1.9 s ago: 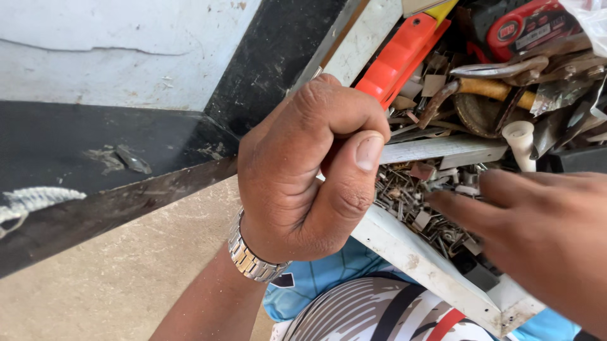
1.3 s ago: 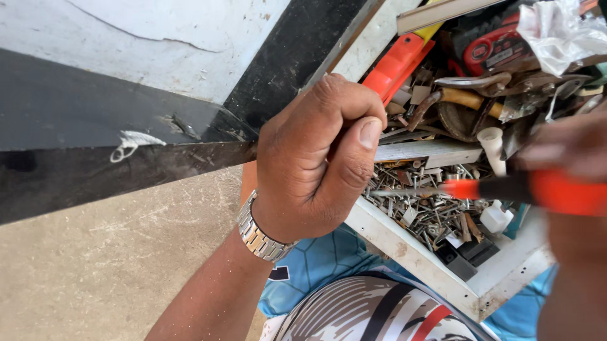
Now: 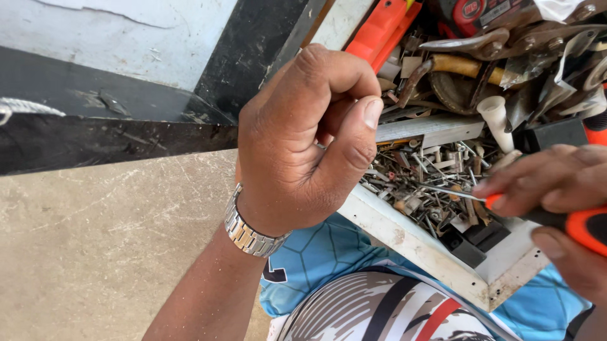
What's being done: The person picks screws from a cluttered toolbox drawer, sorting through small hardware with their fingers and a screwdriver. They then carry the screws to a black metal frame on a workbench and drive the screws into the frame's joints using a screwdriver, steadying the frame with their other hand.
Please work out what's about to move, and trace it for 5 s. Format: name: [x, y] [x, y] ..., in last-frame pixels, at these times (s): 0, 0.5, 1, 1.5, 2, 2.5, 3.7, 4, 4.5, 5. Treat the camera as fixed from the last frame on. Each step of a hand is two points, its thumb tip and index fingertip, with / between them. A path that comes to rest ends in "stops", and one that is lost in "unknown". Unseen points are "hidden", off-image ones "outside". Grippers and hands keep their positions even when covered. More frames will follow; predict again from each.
orange and black screwdriver: [531, 213] [513, 218] [516, 224] [507, 222] [512, 208] [485, 210] [560, 214] [550, 215] [541, 203] [546, 195]
short yellow pencil: hidden hidden hidden hidden hidden hidden [411, 146] [411, 146] [411, 146] [407, 170]
left hand: [366, 103]/[363, 106] [373, 100]/[369, 105] [377, 109]/[373, 116] [383, 112]/[380, 115] [384, 110]/[381, 118] [377, 115]/[374, 115] [385, 109]/[381, 116] [380, 107]/[376, 114] [376, 110]/[373, 117] [378, 112]/[371, 119]
right hand: [513, 220]/[539, 187] [504, 230]/[524, 202] [505, 234]/[526, 203] [500, 232]/[522, 197] [507, 233]/[523, 192] [465, 228]/[497, 197] [538, 226]/[570, 193] [534, 223]/[563, 188] [535, 218]/[542, 184] [531, 217]/[553, 183]

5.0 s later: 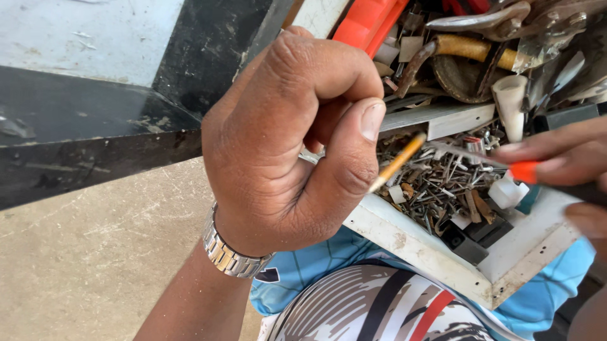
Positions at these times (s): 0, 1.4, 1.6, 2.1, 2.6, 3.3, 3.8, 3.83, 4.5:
orange and black screwdriver: [545, 179] [516, 217] [489, 233] [507, 186] [461, 165] [464, 177] [465, 151] [466, 152] [494, 138]
aluminium angle strip: [436, 118] [436, 118] [436, 118] [436, 118] [414, 129] [426, 139] stops
short yellow pencil: [398, 162] [378, 156] [378, 156] [374, 153] hidden hidden hidden hidden hidden
left hand: [367, 101]/[359, 110] [356, 100]/[348, 109] [345, 98]/[342, 105] [334, 102]/[338, 103] [300, 107]/[318, 111] [292, 100]/[307, 105] [291, 99]/[306, 103] [291, 98]/[306, 102] [295, 99]/[312, 100]
right hand: [526, 202]/[555, 168] [493, 226]/[523, 195] [469, 227]/[490, 204] [486, 214]/[502, 196] [463, 196]/[487, 207] [447, 191]/[465, 197] [458, 159]/[474, 150] [454, 165]/[469, 155] [464, 157]/[480, 143]

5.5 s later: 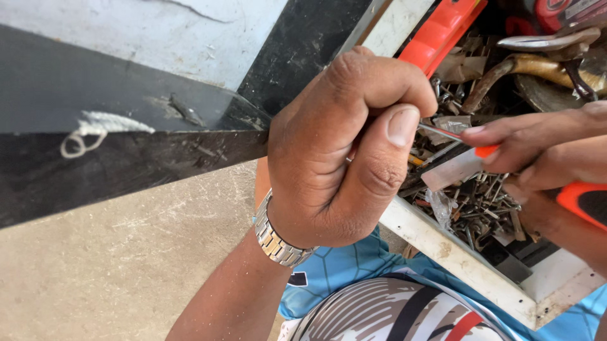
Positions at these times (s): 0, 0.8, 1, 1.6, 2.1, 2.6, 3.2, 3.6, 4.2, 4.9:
orange and black screwdriver: [503, 157] outside outside outside outside outside outside outside outside outside
left hand: [397, 103]/[406, 117] [419, 106]/[429, 108] [457, 122]/[453, 126] [490, 153]/[505, 146] [546, 217]/[562, 213] [514, 216]/[505, 213] [572, 203]/[560, 196] [543, 180]/[556, 195] [517, 175]/[540, 175] [464, 197]/[450, 193]
right hand: [504, 182]/[526, 177] [555, 212]/[589, 205] outside outside outside outside outside outside outside outside

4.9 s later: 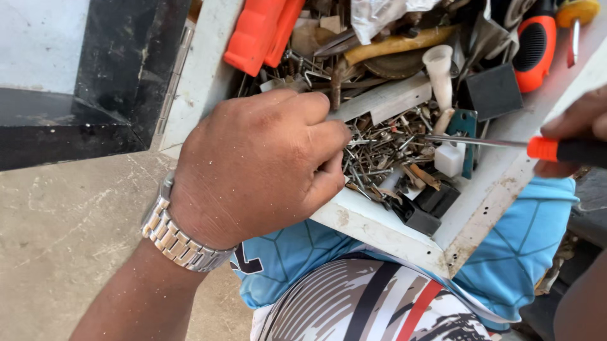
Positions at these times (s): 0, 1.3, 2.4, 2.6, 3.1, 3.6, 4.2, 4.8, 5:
orange and black screwdriver: [555, 150] [525, 209] [477, 205] [468, 222] [494, 213] [518, 233] [542, 159] [473, 179] [508, 170]
aluminium angle strip: [387, 99] [400, 99] [404, 96] [403, 96] [404, 96] stops
left hand: [333, 155]/[320, 153] [332, 149]/[350, 108] [329, 135]/[347, 100] [323, 128]/[348, 99] stops
right hand: [576, 143]/[567, 116] [546, 240]/[554, 217] [473, 249]/[492, 213] [459, 263]/[472, 223] [482, 255]/[502, 219] [486, 258]/[492, 220] [540, 193]/[546, 152] [491, 219]/[488, 174] [521, 195]/[523, 154]

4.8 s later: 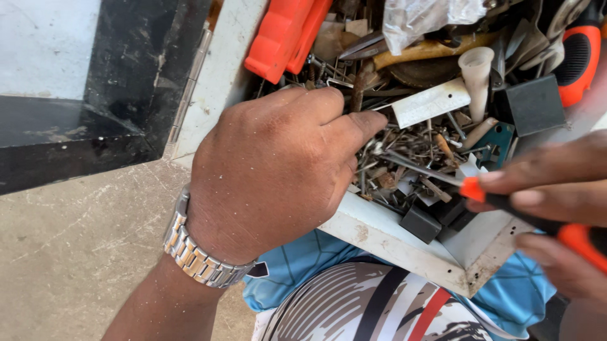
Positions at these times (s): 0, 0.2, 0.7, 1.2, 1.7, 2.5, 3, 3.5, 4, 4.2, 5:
orange and black screwdriver: [503, 202] [535, 190] [544, 224] [554, 215] [466, 293] [524, 246] [475, 263] [475, 260] [507, 261] [534, 252] [479, 246]
right hand: [520, 244]/[522, 199] [548, 216]/[554, 175] [563, 239]/[576, 202] [532, 253]/[561, 223] [500, 323]/[475, 290] [528, 281]/[563, 257] [498, 296]/[508, 275] [485, 299]/[503, 263] [511, 299]/[534, 262] [527, 282]/[560, 247] [481, 272]/[507, 244]

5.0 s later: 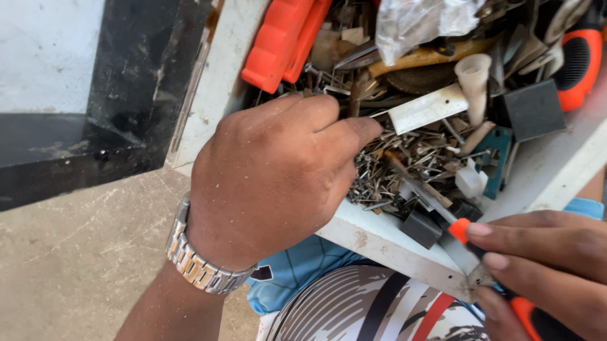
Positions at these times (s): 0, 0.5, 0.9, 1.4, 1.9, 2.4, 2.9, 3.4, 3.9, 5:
orange and black screwdriver: [479, 252] [497, 211] [492, 180] [521, 172] [509, 212] [583, 242] [508, 297] [451, 299] [484, 287] outside
aluminium angle strip: [422, 110] [424, 111] [421, 118] [414, 120] [414, 120] [417, 115] [418, 115] [420, 114] stops
left hand: [350, 155]/[369, 124] [350, 157]/[368, 128] [365, 159]/[374, 139] [371, 198]/[354, 190] [364, 191]/[345, 188] [360, 173]/[368, 143] [360, 175]/[380, 125] [359, 170]/[379, 123] stops
right hand: [482, 278]/[507, 251] [522, 226]/[529, 207] [494, 180]/[494, 144] [502, 166]/[531, 139] [506, 214]/[512, 190] [548, 272]/[565, 247] [541, 326]/[530, 294] [515, 325]/[490, 290] [514, 315]/[503, 295] outside

